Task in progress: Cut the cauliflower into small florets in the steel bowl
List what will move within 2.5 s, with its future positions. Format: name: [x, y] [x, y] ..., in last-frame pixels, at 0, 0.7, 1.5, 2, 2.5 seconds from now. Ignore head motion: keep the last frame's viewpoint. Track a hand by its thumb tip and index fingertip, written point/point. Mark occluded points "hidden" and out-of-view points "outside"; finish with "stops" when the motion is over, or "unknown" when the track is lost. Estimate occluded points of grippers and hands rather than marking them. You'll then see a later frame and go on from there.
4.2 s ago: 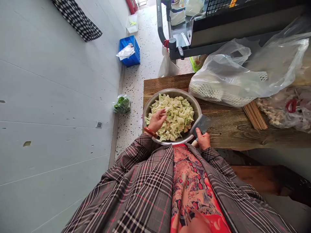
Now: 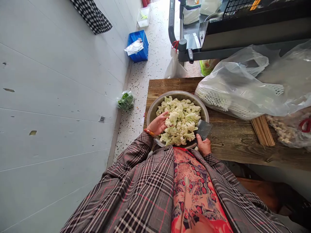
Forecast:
cleaver with pale handle: [203, 131] [203, 132] [202, 131] [215, 133] [214, 132]
left hand: [165, 117]/[169, 113] [166, 124]/[168, 117] [163, 116]/[164, 115] [148, 120]/[146, 117] [152, 124]/[150, 121]
right hand: [196, 134]/[198, 141] [196, 135]/[198, 142] [197, 134]/[198, 141] [211, 134]/[209, 137] [212, 132]/[213, 133]

